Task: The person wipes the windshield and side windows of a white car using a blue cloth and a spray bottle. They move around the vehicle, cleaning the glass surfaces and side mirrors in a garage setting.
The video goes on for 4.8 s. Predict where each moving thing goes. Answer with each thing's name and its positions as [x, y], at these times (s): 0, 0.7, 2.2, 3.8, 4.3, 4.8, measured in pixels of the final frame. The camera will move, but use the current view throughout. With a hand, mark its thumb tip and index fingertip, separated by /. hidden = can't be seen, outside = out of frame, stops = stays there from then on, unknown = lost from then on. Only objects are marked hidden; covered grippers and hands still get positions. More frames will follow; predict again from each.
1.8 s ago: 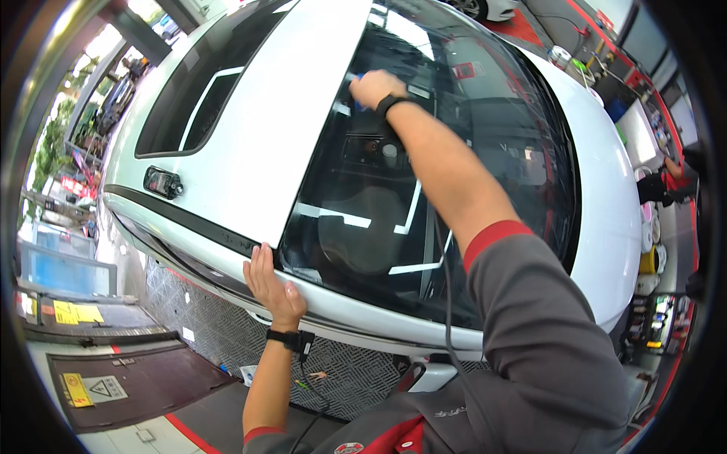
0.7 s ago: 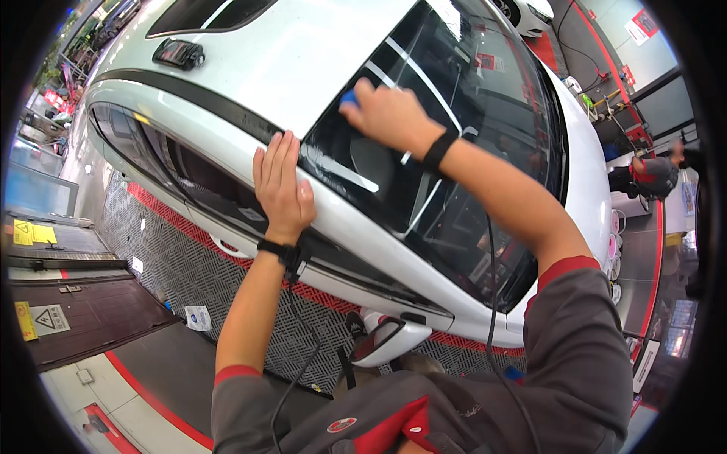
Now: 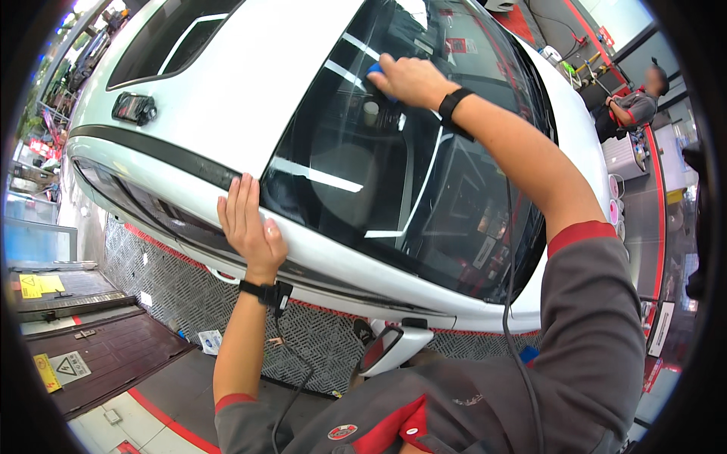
blue applicator sponge block: [376, 72] [425, 2] [413, 74] [406, 265] [447, 91] [452, 19]
left hand: [270, 219]/[252, 181] [266, 248]/[252, 216] [259, 226]/[248, 189] [260, 210]/[249, 178] [259, 226]/[241, 196] [256, 241]/[238, 213]
right hand: [373, 76]/[391, 70] outside [409, 78]/[425, 76] [405, 279]/[414, 259] [444, 97]/[458, 95] [448, 20]/[457, 24]

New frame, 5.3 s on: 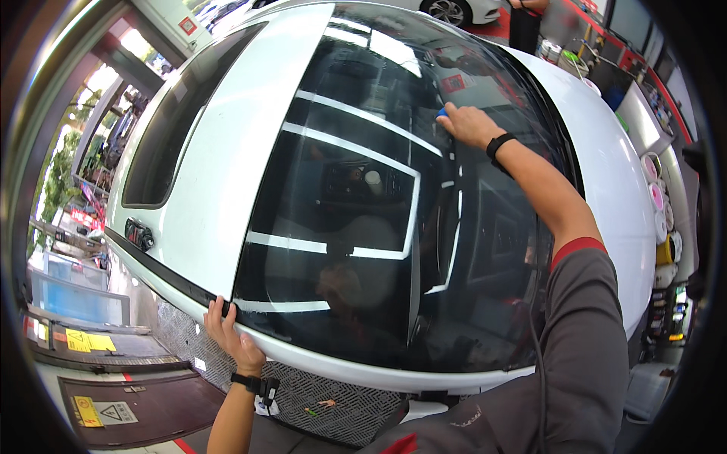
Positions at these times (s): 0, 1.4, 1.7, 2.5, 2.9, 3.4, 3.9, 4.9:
blue applicator sponge block: [443, 115] hidden hidden hidden hidden [486, 296] [559, 222] hidden
right hand: [440, 118]/[452, 114] [446, 262]/[454, 260] [455, 135]/[461, 138] [469, 96]/[474, 104] [477, 254]/[482, 253] [488, 306]/[490, 286] [555, 225]/[560, 224] [388, 103]/[392, 104]

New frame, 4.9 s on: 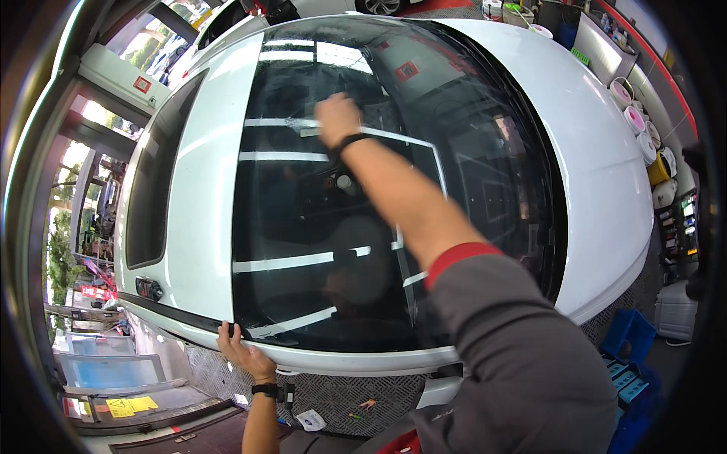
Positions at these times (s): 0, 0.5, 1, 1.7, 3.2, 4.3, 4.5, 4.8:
blue applicator sponge block: hidden hidden hidden [498, 203] [284, 328] [430, 323] [432, 320] [463, 298]
left hand: [251, 345]/[235, 326] [241, 341]/[226, 322] [246, 337]/[231, 318] [244, 333]/[230, 313] [259, 329]/[235, 310] [255, 332]/[238, 313] [256, 330]/[238, 313] [259, 325]/[241, 307]
right hand: [327, 114]/[332, 113] [501, 157]/[501, 159] [276, 194]/[280, 191] [492, 211]/[494, 210] [303, 337]/[292, 333] [438, 332]/[436, 321] [439, 329]/[438, 316] [465, 307]/[471, 293]

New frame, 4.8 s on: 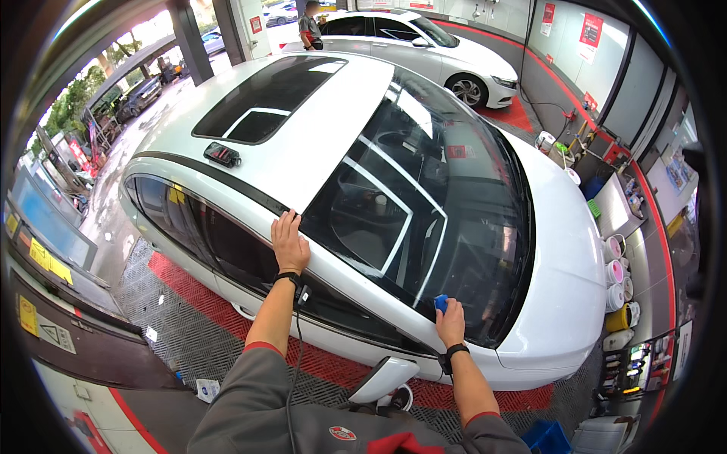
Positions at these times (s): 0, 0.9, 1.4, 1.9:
blue applicator sponge block: [441, 303] [467, 416] [488, 405] outside
left hand: [301, 237]/[298, 217] [302, 231]/[297, 214] [302, 227]/[298, 208] [252, 156]/[243, 125]
right hand: [439, 311]/[448, 301] [463, 418]/[471, 414] [485, 410]/[497, 404] outside

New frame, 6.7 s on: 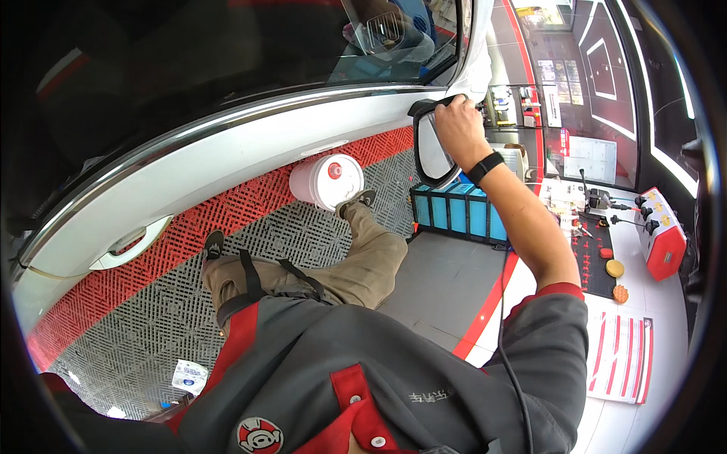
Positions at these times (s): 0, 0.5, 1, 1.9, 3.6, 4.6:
blue applicator sponge block: hidden hidden [470, 175] [412, 167] [451, 141] [418, 132]
small black bottle: hidden hidden hidden [418, 196] [461, 183] [462, 182]
right hand: [446, 118]/[449, 117] [434, 141]/[436, 141] [481, 187]/[476, 162] [423, 206]/[418, 182] [459, 173]/[467, 171] [459, 172]/[464, 171]

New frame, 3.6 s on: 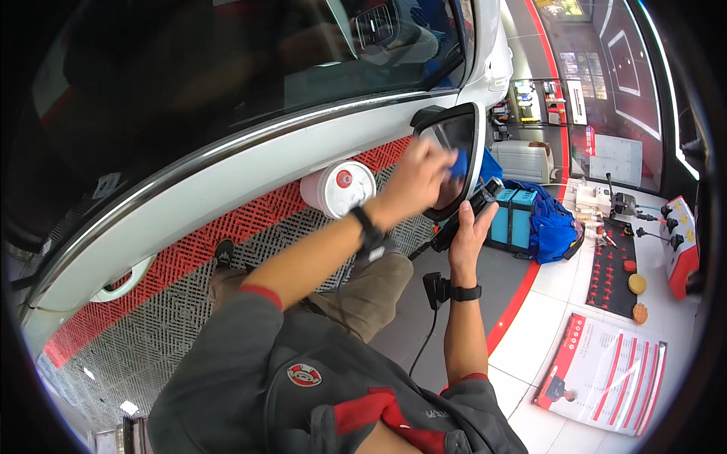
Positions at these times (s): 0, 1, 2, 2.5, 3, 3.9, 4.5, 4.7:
blue applicator sponge block: [457, 162] [421, 147] [454, 129] [448, 140] [428, 162] [428, 184] [427, 185] [425, 177]
left hand: [446, 165]/[454, 149] [427, 147]/[410, 145] [457, 133]/[435, 134] [453, 158]/[430, 149] [438, 162]/[418, 162] [428, 182]/[409, 175] stops

